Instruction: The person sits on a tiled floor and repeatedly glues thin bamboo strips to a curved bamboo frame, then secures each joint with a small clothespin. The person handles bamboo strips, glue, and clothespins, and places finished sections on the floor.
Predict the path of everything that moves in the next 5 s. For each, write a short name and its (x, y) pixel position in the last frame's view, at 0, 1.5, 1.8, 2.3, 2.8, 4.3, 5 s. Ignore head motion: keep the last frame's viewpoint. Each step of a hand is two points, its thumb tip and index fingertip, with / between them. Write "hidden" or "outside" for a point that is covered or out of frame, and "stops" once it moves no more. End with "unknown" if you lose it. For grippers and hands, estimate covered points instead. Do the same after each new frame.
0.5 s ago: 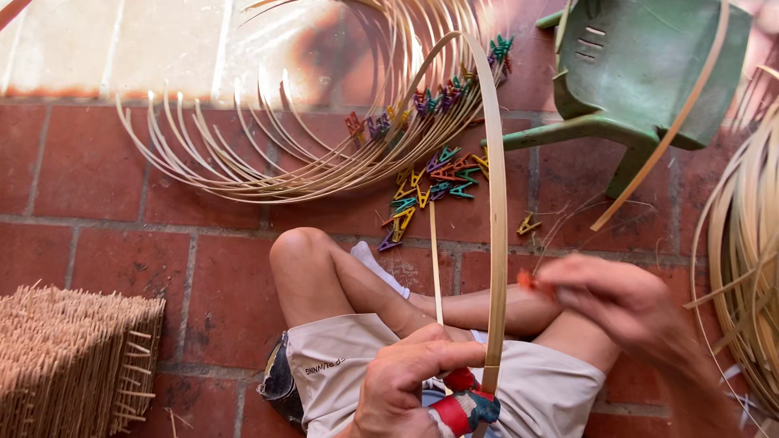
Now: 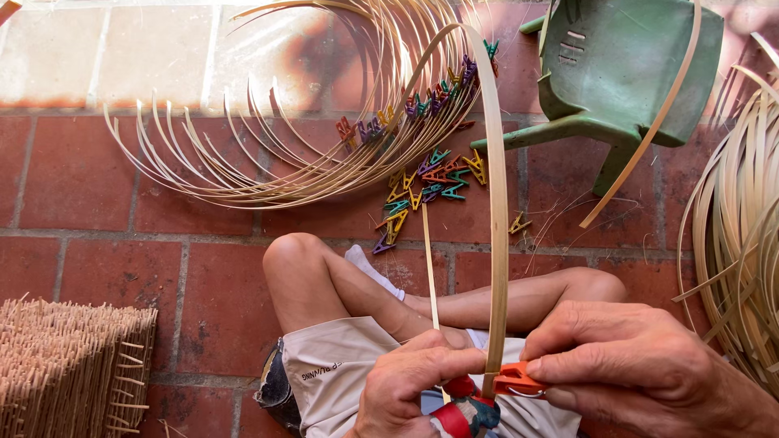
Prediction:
curved bamboo hoop: (497, 164) (532, 163) (526, 174) (165, 266) outside hidden hidden
orange clothespin: (516, 378) (581, 425) (573, 430) (248, 246) hidden hidden hidden
yellow clothespin: (519, 224) (433, 397) (434, 399) (97, 259) outside hidden hidden
tan bamboo strip: (663, 113) (663, 113) (663, 113) (663, 113) (663, 113) (663, 113) (621, 87)
left hand: (481, 410)/(492, 356) (485, 424)/(488, 395) (475, 423)/(479, 396) (175, 323)/(161, 302) outside (421, 264)/(427, 272) (451, 303)/(477, 306)
right hand: (564, 406)/(527, 367) (437, 429)/(455, 401) (464, 418)/(470, 388) (613, 215)/(617, 201) (593, 308)/(606, 296) (568, 311)/(590, 302) (534, 193)/(528, 185)

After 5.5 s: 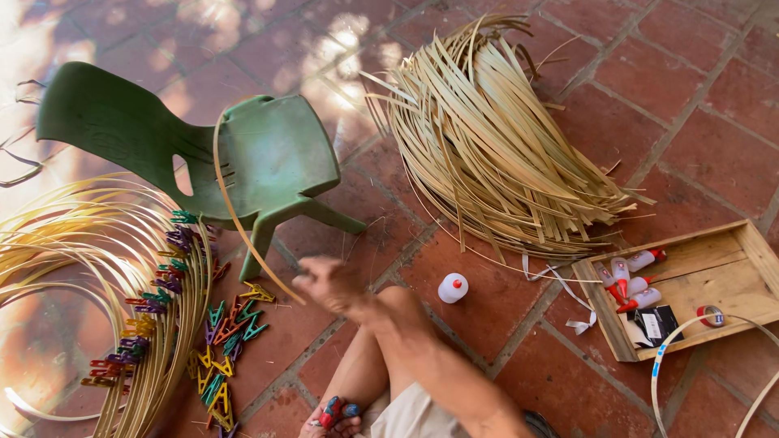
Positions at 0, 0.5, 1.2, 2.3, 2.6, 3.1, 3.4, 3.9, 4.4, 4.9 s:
pale split bamboo strip: hidden hidden (386, 262) outside outside outside outside (287, 323) (232, 186) (224, 201)
thin pale bamboo strip: hidden hidden hidden (350, 290) (350, 290) (350, 290) (350, 290) (412, 236) (425, 219) (408, 383)
left hand: (323, 395)/(349, 374) (333, 392)/(351, 372) outside/(336, 435) outside outside outside outside (305, 351)/(328, 319) (271, 270)/(268, 269) outside/(398, 431)
right hand: (300, 278)/(307, 276) (511, 163)/(518, 171) (381, 287)/(371, 283) (394, 424)/(379, 426) (397, 419)/outside outside outside (483, 249)/(490, 237) (503, 264)/(504, 259) outside/(395, 412)

